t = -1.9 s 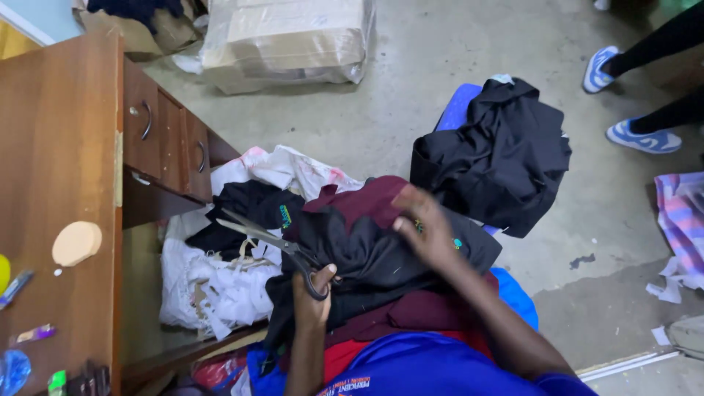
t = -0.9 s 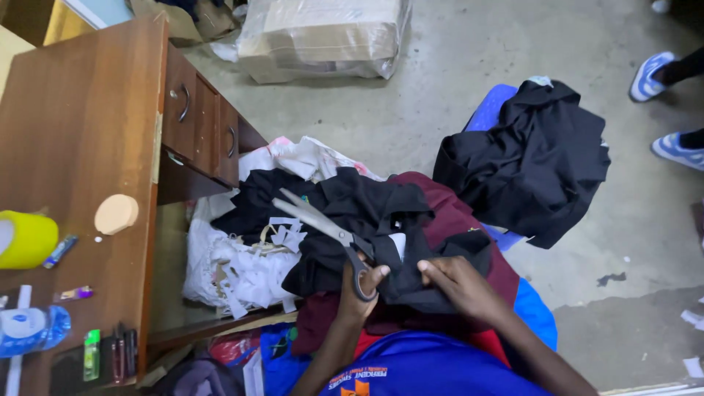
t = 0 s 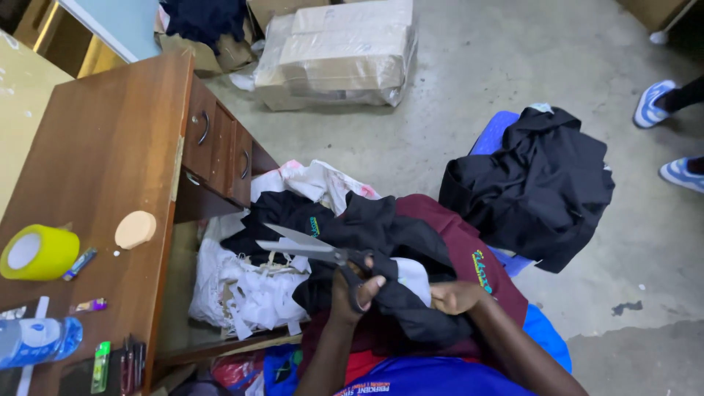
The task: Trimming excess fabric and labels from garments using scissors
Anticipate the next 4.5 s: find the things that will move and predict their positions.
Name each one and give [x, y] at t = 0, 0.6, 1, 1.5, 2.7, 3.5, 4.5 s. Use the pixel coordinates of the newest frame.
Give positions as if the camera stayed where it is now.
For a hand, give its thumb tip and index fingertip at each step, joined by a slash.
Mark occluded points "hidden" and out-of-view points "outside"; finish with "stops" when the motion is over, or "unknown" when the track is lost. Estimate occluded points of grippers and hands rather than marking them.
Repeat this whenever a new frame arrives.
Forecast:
large black-handled scissors: [336, 256] [340, 246] [407, 262] [391, 254] [374, 221] [387, 227] [403, 311]
black embroidered garment: [380, 253] [377, 247] [370, 248] [370, 242] [364, 232] [368, 237] [378, 236]
white embroidery backing piece: [412, 279] [411, 229] [445, 239] [408, 240] [430, 268] [440, 260] [450, 248]
left hand: [380, 278]/[373, 263] [389, 278]/[389, 265] [406, 295]/[398, 268] [420, 281]/[412, 263] [399, 244]/[390, 233] [412, 256]/[419, 246] [393, 354]/[388, 343]
right hand: [428, 302]/[416, 307] [429, 238]/[427, 240] [458, 233]/[453, 249] [423, 256]/[416, 248] [450, 254]/[450, 254] [438, 274]/[434, 280] [445, 242]/[436, 248]

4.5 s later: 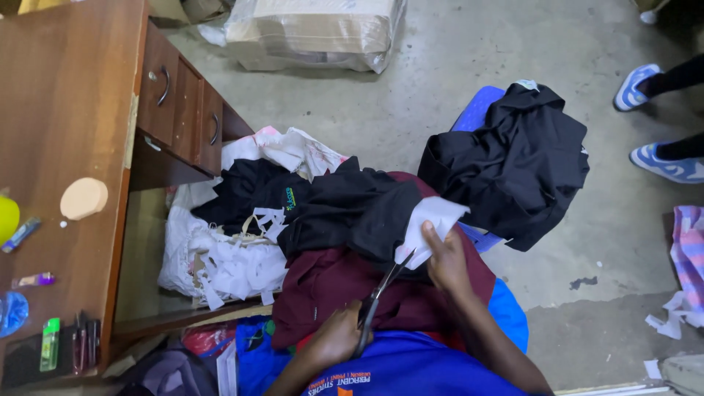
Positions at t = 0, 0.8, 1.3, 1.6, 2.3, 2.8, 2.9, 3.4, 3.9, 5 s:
large black-handled scissors: [381, 290] [381, 286] [382, 289] [380, 285] [377, 275] [354, 279] [352, 281] [379, 287] [371, 288] [361, 287]
black embroidered garment: [357, 215] [352, 217] stops
white embroidery backing piece: [431, 229] [431, 234] [423, 231] [425, 236] [413, 255] [402, 248] [405, 240] [426, 244] [417, 260] [410, 262]
left hand: [368, 332]/[364, 322] [369, 328]/[365, 316] [374, 328]/[368, 319] [376, 326]/[369, 318] [379, 313]/[374, 311] [350, 310]/[346, 308] [343, 309]/[341, 307] [368, 325]/[361, 312] [360, 327]/[355, 315] [332, 313]/[335, 309]
right hand: [426, 223]/[416, 228] [416, 244]/[412, 254] [413, 249]/[406, 253] [410, 266]/[404, 266] [405, 277]/[404, 271] [392, 218]/[385, 226] [407, 211]/[402, 210] [438, 228]/[438, 241] [426, 258]/[425, 266] [411, 246]/[406, 246]

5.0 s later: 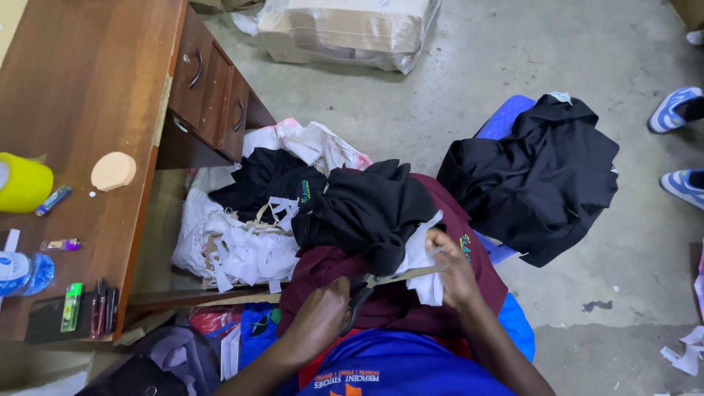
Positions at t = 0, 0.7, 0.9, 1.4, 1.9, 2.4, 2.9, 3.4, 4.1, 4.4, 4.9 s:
large black-handled scissors: [372, 282] [369, 288] [373, 289] [374, 296] [377, 302] [377, 294] [372, 278] [375, 294] [369, 284] [363, 220] [388, 205]
white embroidery backing piece: [424, 262] [429, 265] [426, 271] [426, 271] [426, 275] [414, 286] [407, 296] [401, 290] [389, 285] [387, 284] [390, 266]
left hand: [340, 304]/[344, 300] [342, 317]/[342, 313] [346, 320]/[346, 312] [354, 325]/[354, 318] [360, 335]/[357, 327] [361, 324]/[360, 327] [335, 301]/[345, 295] [358, 325]/[353, 319] [359, 318]/[352, 317] [369, 246]/[353, 233] [408, 233]/[403, 208]
right hand: [426, 246]/[421, 245] [430, 252]/[434, 261] [427, 258]/[433, 268] [425, 273]/[435, 284] [416, 295]/[430, 310] [416, 307]/[411, 306] [405, 287]/[401, 271] [400, 285]/[417, 298] [409, 285]/[388, 276] [400, 271]/[397, 268] [388, 218]/[392, 209]

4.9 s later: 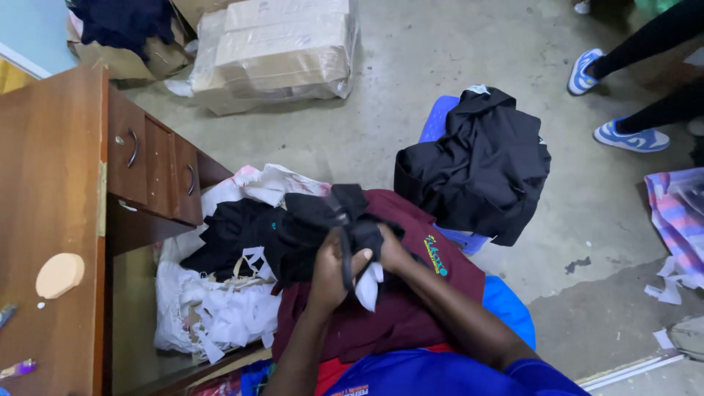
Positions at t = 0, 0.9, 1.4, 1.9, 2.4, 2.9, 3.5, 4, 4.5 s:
large black-handled scissors: [343, 231] [341, 254] [236, 278] [237, 280] [238, 282] [316, 255] [304, 251] [349, 260] [308, 242]
black embroidered garment: [324, 231] [475, 162] stops
maroon embroidered garment: [391, 291] [391, 291] [391, 291] [373, 273] [359, 269] [349, 282] [346, 272] [326, 279] [326, 278]
white embroidery backing piece: [370, 286] [452, 219] [283, 282] hidden hidden hidden hidden hidden hidden
white embroidery backing piece: hidden hidden hidden hidden hidden [360, 276] [357, 245] [368, 240] [370, 257]
left hand: [369, 252]/[358, 230] [364, 270]/[354, 258] [266, 283]/[246, 282] [220, 311]/[203, 323] [270, 293]/[269, 289] [346, 289]/[337, 275] [313, 274]/[303, 270] [370, 269]/[364, 275] [344, 267]/[338, 274]
right hand: [355, 241]/[356, 230] [474, 203]/[474, 197] [333, 295]/[326, 257] [437, 237]/[448, 236] [428, 225]/[434, 222] [380, 264]/[372, 258] [388, 244]/[384, 240] [388, 220]/[405, 237] [384, 238]/[387, 231]

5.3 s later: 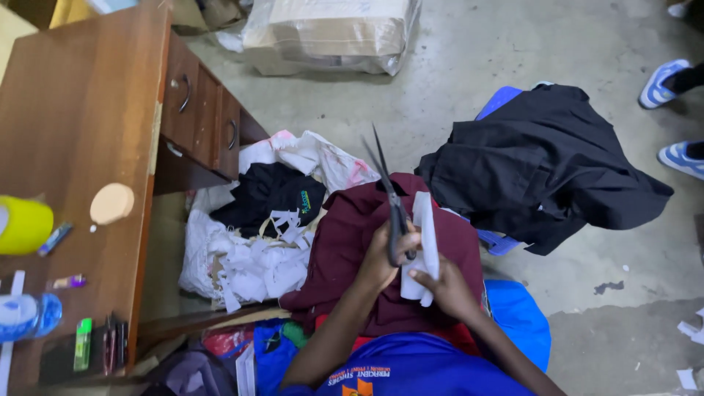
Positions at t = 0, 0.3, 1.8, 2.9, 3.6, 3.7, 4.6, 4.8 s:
large black-handled scissors: [394, 201] [400, 272] [391, 299] [392, 288] [370, 270] [365, 274] [377, 289] [376, 292]
maroon embroidered garment: [380, 253] [378, 249] [365, 243] [359, 248] [362, 242] stops
white embroidery backing piece: [421, 250] [449, 235] [440, 248] [428, 264] [423, 260] [422, 263] [430, 274] [427, 273]
left hand: [417, 239]/[409, 234] [396, 312]/[387, 317] [386, 337]/[378, 339] [394, 318]/[390, 319] [337, 296]/[340, 284] [326, 285]/[328, 280] [353, 321]/[351, 318] [355, 320]/[353, 315]
right hand: [411, 270]/[411, 260] [444, 256]/[441, 245] [428, 270]/[425, 260] [421, 302]/[418, 283] [413, 260]/[404, 244] [409, 254]/[400, 244] [428, 273]/[448, 286] [425, 277]/[428, 281]

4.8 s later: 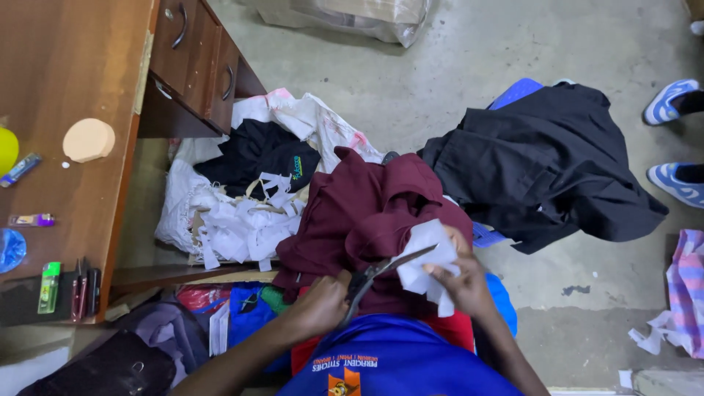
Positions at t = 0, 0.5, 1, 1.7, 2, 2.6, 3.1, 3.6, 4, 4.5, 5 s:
large black-handled scissors: [372, 273] [363, 273] [362, 262] [369, 280] [375, 283] [382, 276] [383, 272] [375, 278] [364, 288] [355, 251] [372, 240]
maroon embroidered garment: [368, 222] [368, 223] [373, 220] [366, 219] [363, 215] [370, 216] [371, 217] [373, 221] [378, 224] [379, 230] [505, 133]
white embroidery backing piece: [429, 262] [402, 263] [417, 270] [453, 239] [444, 258] [438, 273] [422, 278] [400, 273] [376, 273] [398, 252] [662, 148]
left hand: [347, 298]/[345, 293] [334, 296]/[333, 291] [323, 277]/[330, 271] [351, 311]/[348, 296] [354, 313]/[352, 303] [360, 303]/[358, 293] [349, 297]/[355, 289] [360, 314]/[354, 310] [350, 326]/[338, 333] [356, 290]/[353, 290] [376, 277]/[373, 276]
right hand: [427, 265]/[428, 269] [397, 286]/[389, 278] [416, 248]/[421, 233] [440, 241]/[443, 257] [440, 254]/[454, 274] [432, 270]/[431, 264] [415, 275]/[426, 242] [413, 283]/[404, 254] [389, 270]/[394, 234] [392, 232]/[421, 238] [664, 131]/[698, 123]

